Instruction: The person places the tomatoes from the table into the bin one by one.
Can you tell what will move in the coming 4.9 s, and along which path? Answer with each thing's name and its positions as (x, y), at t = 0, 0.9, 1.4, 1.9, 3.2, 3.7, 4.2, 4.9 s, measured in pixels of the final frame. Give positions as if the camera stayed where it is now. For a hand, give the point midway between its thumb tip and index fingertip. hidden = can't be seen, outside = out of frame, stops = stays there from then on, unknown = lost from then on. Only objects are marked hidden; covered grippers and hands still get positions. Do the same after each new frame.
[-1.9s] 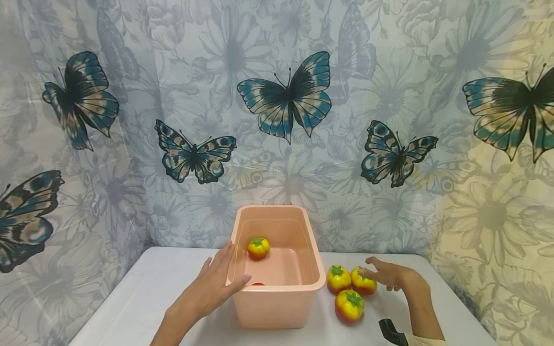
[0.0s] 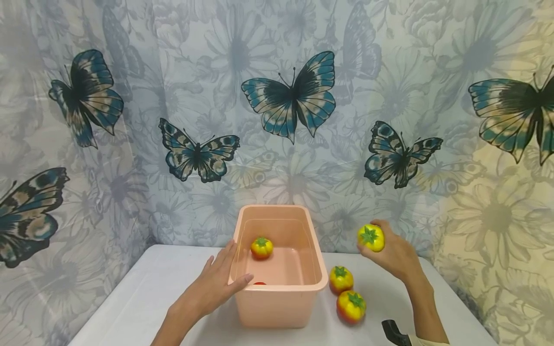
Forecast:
yellow-red tomato: (371, 238) (361, 233) (351, 232) (319, 235) (266, 271) stops
right hand: (375, 236) (366, 233) (356, 231) (333, 232) (342, 231) (365, 232) (372, 255) (364, 296)

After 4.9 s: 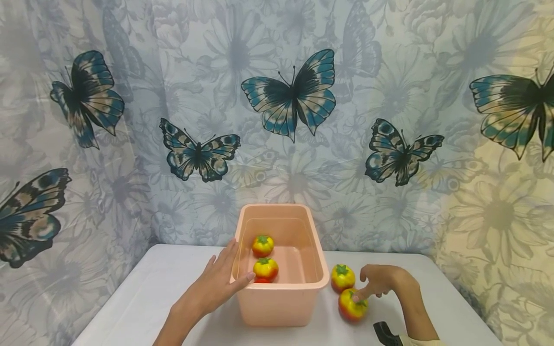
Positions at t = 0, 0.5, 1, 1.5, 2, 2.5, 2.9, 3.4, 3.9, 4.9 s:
yellow-red tomato: (352, 305) (352, 304) (359, 306) (365, 287) (355, 268) (359, 256) (362, 244) (364, 244) (367, 244) (336, 231)
right hand: (365, 294) (364, 308) (367, 308) (370, 290) (361, 269) (362, 254) (363, 242) (374, 236) (377, 235) (342, 229)

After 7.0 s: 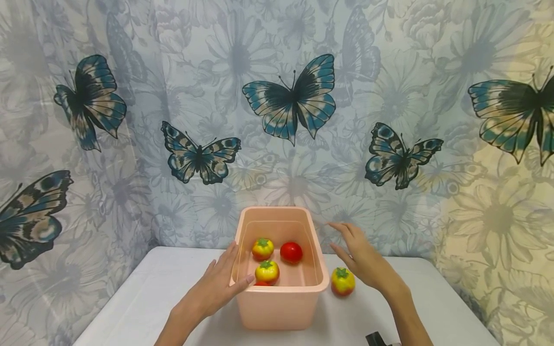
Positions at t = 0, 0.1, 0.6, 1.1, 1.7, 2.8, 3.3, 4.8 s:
yellow-red tomato: (343, 282) (343, 282) (343, 282) (345, 284) (344, 282) (351, 247) (354, 242) (287, 272)
right hand: (337, 237) (340, 237) (348, 264) (353, 278) (354, 279) (360, 252) (360, 245) unknown

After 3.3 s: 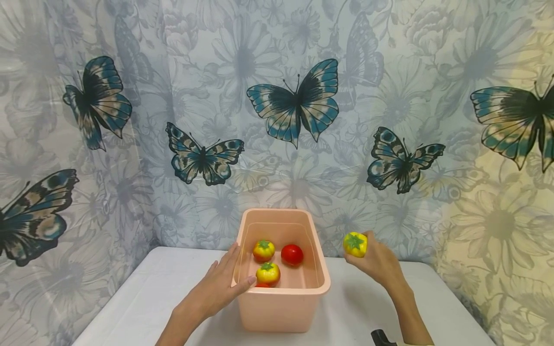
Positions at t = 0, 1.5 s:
yellow-red tomato: (355, 245) (288, 274)

